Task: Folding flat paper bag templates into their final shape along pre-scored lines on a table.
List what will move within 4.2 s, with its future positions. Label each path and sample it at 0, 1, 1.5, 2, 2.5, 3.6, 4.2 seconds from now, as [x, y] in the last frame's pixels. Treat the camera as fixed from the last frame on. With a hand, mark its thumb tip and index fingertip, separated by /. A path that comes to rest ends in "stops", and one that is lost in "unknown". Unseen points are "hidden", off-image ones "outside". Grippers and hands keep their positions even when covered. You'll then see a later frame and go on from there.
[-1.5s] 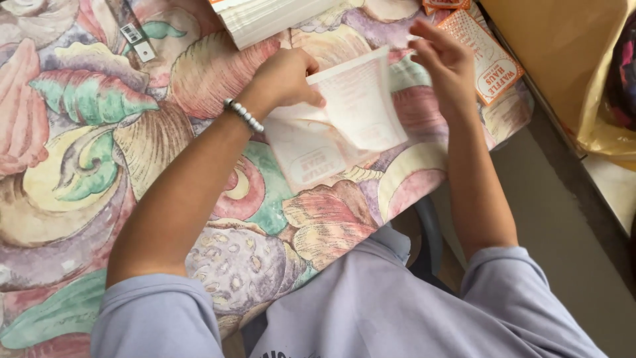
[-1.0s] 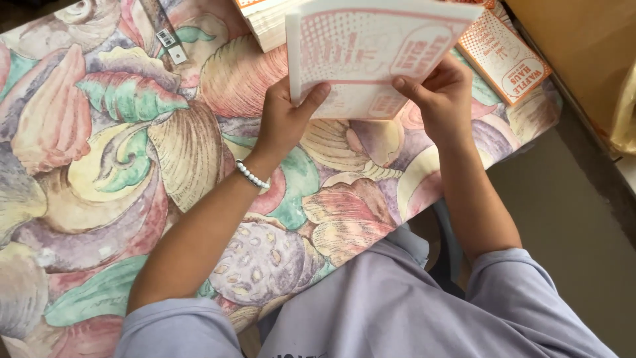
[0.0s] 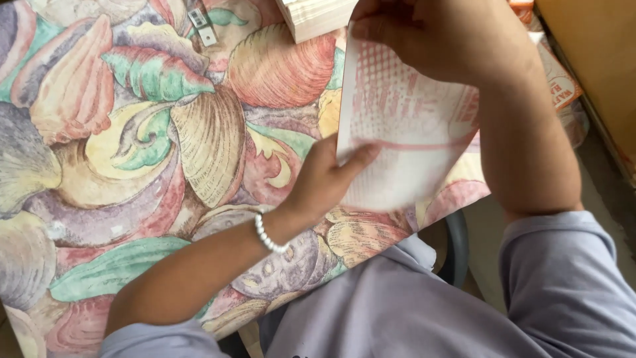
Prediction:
white and orange paper bag: [407, 129] [372, 134] stops
left hand: [378, 150]/[384, 147] [331, 113]/[322, 78] [333, 113]/[321, 73] [332, 114]/[321, 74] [331, 114]/[321, 76] [331, 103]/[339, 55] [337, 108]/[342, 70]
right hand: [365, 28]/[361, 21] [323, 69]/[327, 69] [324, 71]/[326, 69] [339, 75]/[321, 78] [357, 83]/[354, 88] [358, 82]/[342, 86] [406, 89]/[385, 77]

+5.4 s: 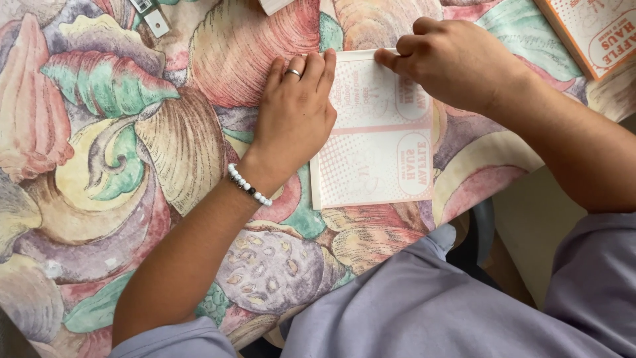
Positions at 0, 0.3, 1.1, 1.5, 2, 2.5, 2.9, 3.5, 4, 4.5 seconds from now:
left hand: [330, 101]/[332, 51] [334, 96]/[339, 49] [332, 98]/[340, 48] [333, 98]/[340, 50] [331, 97]/[332, 46] [333, 98]/[340, 50] [327, 93]/[337, 48] [331, 92]/[329, 53] [337, 94]/[331, 50] [338, 81]/[332, 45]
right hand: [416, 57]/[379, 53] [417, 55]/[375, 51] [403, 64]/[397, 60] [418, 56]/[374, 50] [415, 55]/[371, 47] [411, 57]/[370, 46] [419, 53]/[417, 55] [353, 66]/[352, 60] [361, 68]/[353, 54] [410, 49]/[409, 57]

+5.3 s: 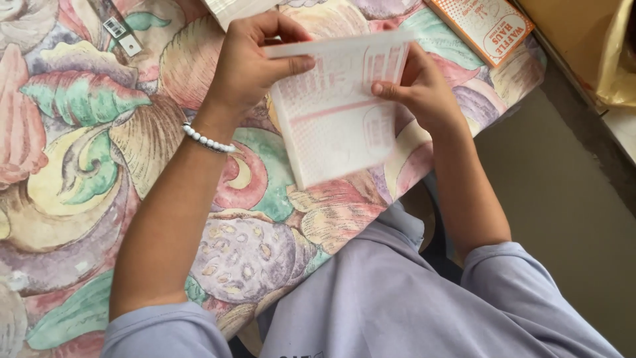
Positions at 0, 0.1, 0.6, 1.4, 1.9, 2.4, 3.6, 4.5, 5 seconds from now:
white and orange paper bag: [340, 105] [341, 97] [352, 76] [340, 90] [289, 89] [268, 85] [227, 110] [264, 102] [263, 108]
left hand: [318, 62]/[305, 42] [319, 52]/[302, 21] [294, 84]/[292, 61] [241, 49]/[272, 63] [249, 59]/[257, 38] [245, 64]/[229, 44] [221, 44]/[206, 54] [229, 53]/[226, 51] [234, 59]/[226, 52]
right hand: [374, 89]/[384, 27] [370, 84]/[366, 67] [383, 62]/[385, 56] [396, 74]/[381, 77] [373, 94]/outside [284, 68]/[299, 28] [273, 136]/[289, 111] [312, 76]/[322, 57] [315, 76]/[324, 54]

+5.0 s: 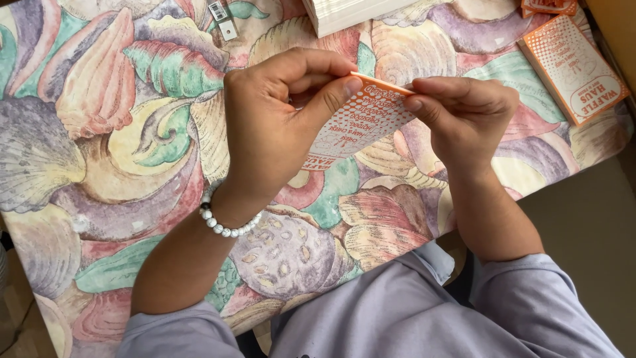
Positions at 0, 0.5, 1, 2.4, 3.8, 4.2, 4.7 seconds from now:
white and orange paper bag: [356, 124] [355, 124] [374, 135] [378, 108] [379, 76] [437, 91] [402, 116]
left hand: [358, 79]/[352, 71] [354, 75]/[347, 67] [355, 70]/[351, 73] [338, 53]/[332, 48] [346, 86]/[342, 83] [367, 92]/[366, 83] [374, 153]/[375, 111]
right hand: [407, 102]/[421, 83] [405, 95]/[418, 83] [443, 85]/[456, 85] [446, 96]/[460, 36] [364, 101]/[368, 111] [398, 135]/[396, 136] [390, 155]/[386, 153]

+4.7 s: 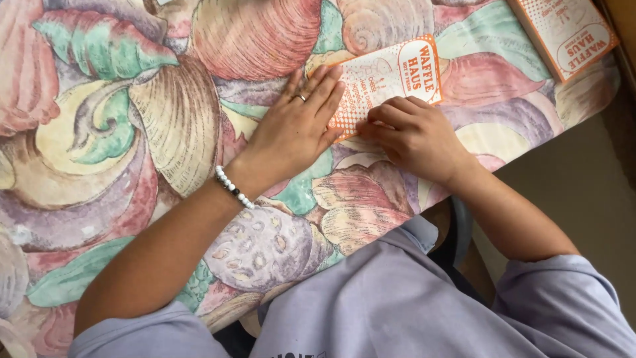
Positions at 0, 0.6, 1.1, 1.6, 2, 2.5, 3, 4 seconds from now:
left hand: [347, 131]/[346, 81] [349, 137]/[344, 79] [348, 136]/[344, 77] [348, 137]/[343, 79] [348, 136]/[342, 76] [346, 136]/[345, 74] [348, 136]/[344, 84] [367, 70]/[356, 58]
right hand: [364, 132]/[360, 130] [390, 124]/[387, 118] [419, 107]/[411, 102] [409, 88]/[394, 76] [378, 60]/[360, 59] [407, 96]/[396, 83] [412, 106]/[409, 114] [380, 58]/[393, 6]

